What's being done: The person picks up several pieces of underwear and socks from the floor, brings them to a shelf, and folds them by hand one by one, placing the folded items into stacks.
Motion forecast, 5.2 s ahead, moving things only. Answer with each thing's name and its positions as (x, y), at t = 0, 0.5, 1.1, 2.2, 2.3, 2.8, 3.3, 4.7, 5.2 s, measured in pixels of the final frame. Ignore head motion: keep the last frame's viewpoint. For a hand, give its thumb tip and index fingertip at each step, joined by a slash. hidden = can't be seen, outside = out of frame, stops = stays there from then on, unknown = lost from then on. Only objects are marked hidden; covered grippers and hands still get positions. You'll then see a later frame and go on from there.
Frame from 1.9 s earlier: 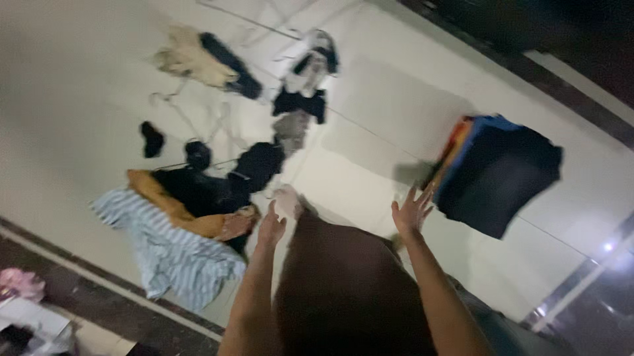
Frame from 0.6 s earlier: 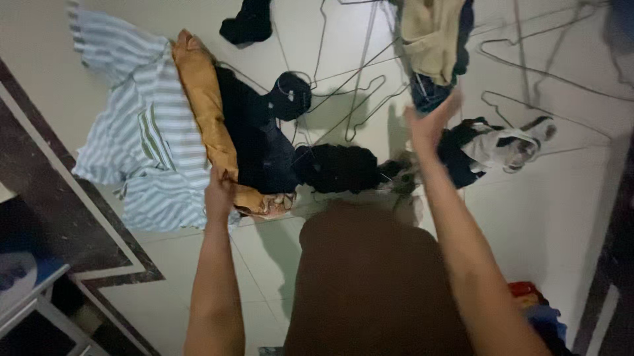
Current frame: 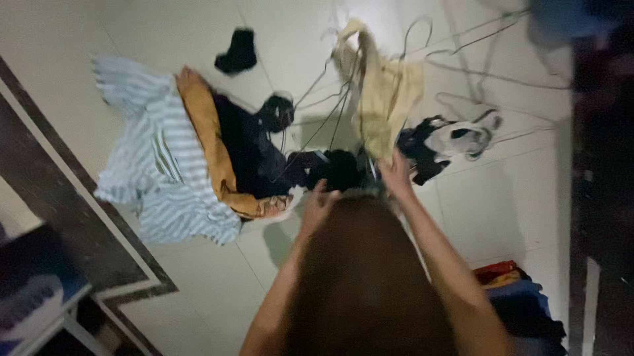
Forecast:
cream underwear: (381, 94) outside hidden hidden outside hidden hidden hidden hidden
dark gray underwear: (369, 170) (580, 295) outside hidden hidden (336, 128) stops
wire hanger: (349, 84) (452, 160) hidden hidden hidden hidden hidden hidden outside
left hand: (337, 195)/(323, 180) (516, 352)/(490, 282) outside unknown
right hand: (381, 162)/(386, 145) outside unknown

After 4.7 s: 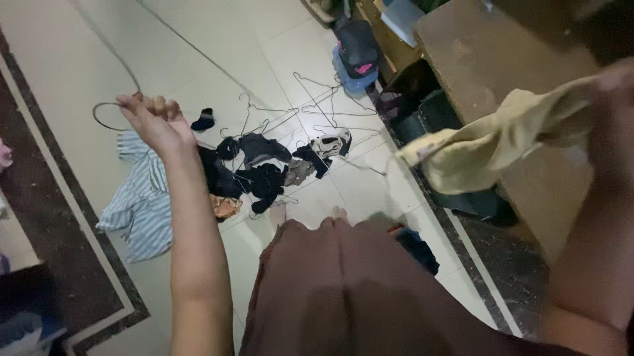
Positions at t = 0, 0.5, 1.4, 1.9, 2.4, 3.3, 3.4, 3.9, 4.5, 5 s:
cream underwear: (500, 138) (445, 153) (399, 178) (626, 134) hidden hidden hidden hidden hidden hidden
white underwear with black trim: (332, 144) (332, 144) (332, 144) (332, 144) (332, 144) (337, 132) (338, 144) (547, 142) hidden hidden
wire hanger: (149, 69) (232, 146) hidden hidden hidden hidden hidden hidden hidden hidden
wire hanger: (386, 168) (350, 157) (300, 158) (251, 182) (255, 175) hidden hidden hidden hidden hidden
left hand: (116, 102)/(136, 96) (243, 147)/(218, 141) (287, 171)/(289, 179) (250, 196)/(249, 193) (249, 167)/(249, 166) (318, 172)/(302, 142) (333, 170)/(325, 137) (363, 152)/(376, 145) (253, 214)/(253, 212) (276, 197)/(275, 196)
right hand: (595, 87)/(585, 103) (488, 132)/(495, 128) (492, 148)/(506, 132) (588, 135)/(584, 118) (372, 154)/(374, 143) (357, 153)/(357, 149) (359, 163)/(364, 159) (471, 206)/(496, 199) (372, 138)/(381, 128) (294, 170)/(293, 174)

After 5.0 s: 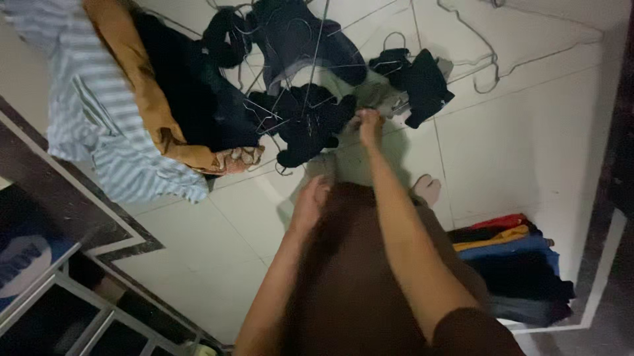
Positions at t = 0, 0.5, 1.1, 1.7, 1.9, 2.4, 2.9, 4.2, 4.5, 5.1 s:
light gray underwear: (376, 101) (388, 196) (382, 307) (299, 323) (317, 321) outside outside hidden hidden hidden
black sock with logo: (418, 84) (401, 145) (396, 138) (528, 20) (445, 8) stops
wire hanger: (394, 69) (381, 203) (369, 233) (333, 247) (333, 246) (559, 355) (408, 295) (261, 174) (236, 111) (264, 63)
left hand: (324, 189)/(323, 178) (402, 167)/(398, 157) (382, 289)/(389, 233) (274, 330)/(291, 300) (282, 338)/(279, 315) outside/(331, 339) outside (244, 246)/(252, 229) (213, 151)/(217, 139) (223, 57)/(229, 46)
right hand: (361, 105)/(356, 109) (387, 258)/(410, 264) (598, 343)/outside (539, 276)/(624, 200) outside/(401, 311) outside outside unknown

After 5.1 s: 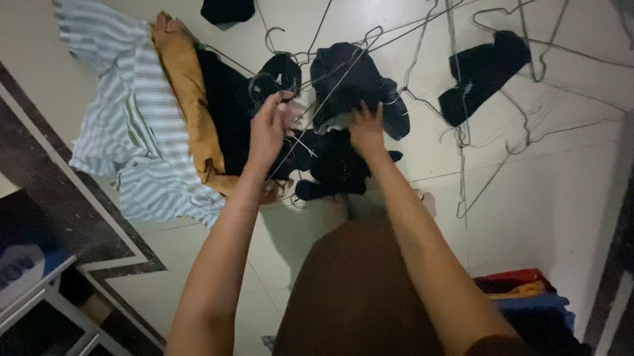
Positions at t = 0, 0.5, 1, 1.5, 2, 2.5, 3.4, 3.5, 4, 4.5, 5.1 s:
dark gray underwear: (357, 87) (404, 182) outside outside outside outside outside outside hidden hidden outside
wire hanger: (312, 109) (337, 68) stops
wire hanger: hidden (404, 161) outside outside outside outside outside outside outside outside (429, 335)
left hand: (282, 105)/(288, 94) (325, 160)/(313, 124) outside/(562, 350) outside/(530, 321) outside outside outside outside outside outside outside
right hand: (351, 127)/(353, 113) (430, 170)/(423, 160) outside outside outside outside outside outside outside outside outside

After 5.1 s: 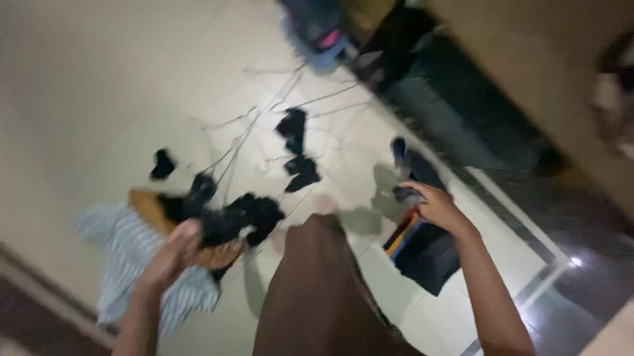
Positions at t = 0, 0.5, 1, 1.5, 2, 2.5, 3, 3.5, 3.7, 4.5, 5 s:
black sock with logo: (292, 129) (292, 129) (292, 129) (292, 129) (295, 129) (275, 133) (255, 195) (224, 232) (209, 260) hidden hidden
black ankle sock: (301, 173) (301, 173) (301, 173) (301, 173) (301, 173) (299, 173) (297, 172) (237, 213) (229, 272) hidden hidden
bunch of black socks: (255, 218) (255, 218) (255, 218) (255, 218) (255, 218) (255, 218) (257, 214) (259, 211) (263, 213) (259, 209) (229, 262)
wire hanger: (244, 215) (214, 205) (226, 202) (300, 143) hidden hidden hidden hidden hidden hidden hidden
left hand: (193, 234)/(195, 240) (212, 234)/(217, 234) (230, 210)/(236, 210) (285, 167)/(287, 168) (244, 145)/(238, 142) (282, 165)/(266, 146) (242, 203)/(244, 205) (215, 251)/(220, 247) (202, 266)/(208, 261) (245, 225)/(258, 230) (215, 260)/(213, 260)

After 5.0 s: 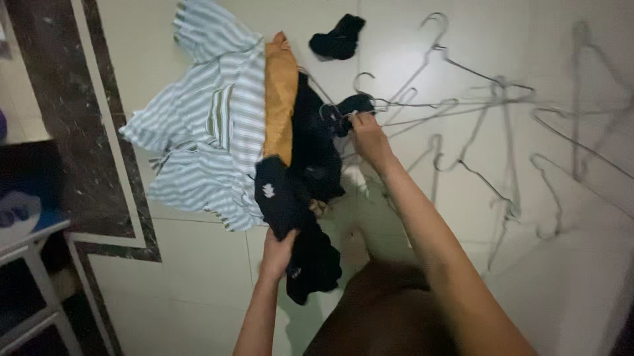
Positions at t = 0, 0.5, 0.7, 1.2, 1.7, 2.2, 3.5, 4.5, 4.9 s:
bunch of black socks: (297, 232) (295, 214) (301, 209) (298, 202) (314, 209) (521, 262) hidden hidden hidden
small black sock: (354, 111) (352, 126) (406, 111) (402, 76) (398, 85) hidden hidden hidden hidden
short black sock: (338, 39) (338, 39) (338, 39) (338, 39) (367, 64) hidden hidden hidden hidden
left hand: (296, 230)/(288, 219) (304, 227)/(300, 220) (303, 225)/(297, 216) (299, 225)/(289, 211) (317, 228)/(308, 218) (423, 314)/(415, 265) unknown
right hand: (353, 132)/(351, 114) (383, 120)/(376, 125) (428, 111)/(420, 119) (357, 76)/(352, 71) (397, 53)/(394, 61) outside unknown

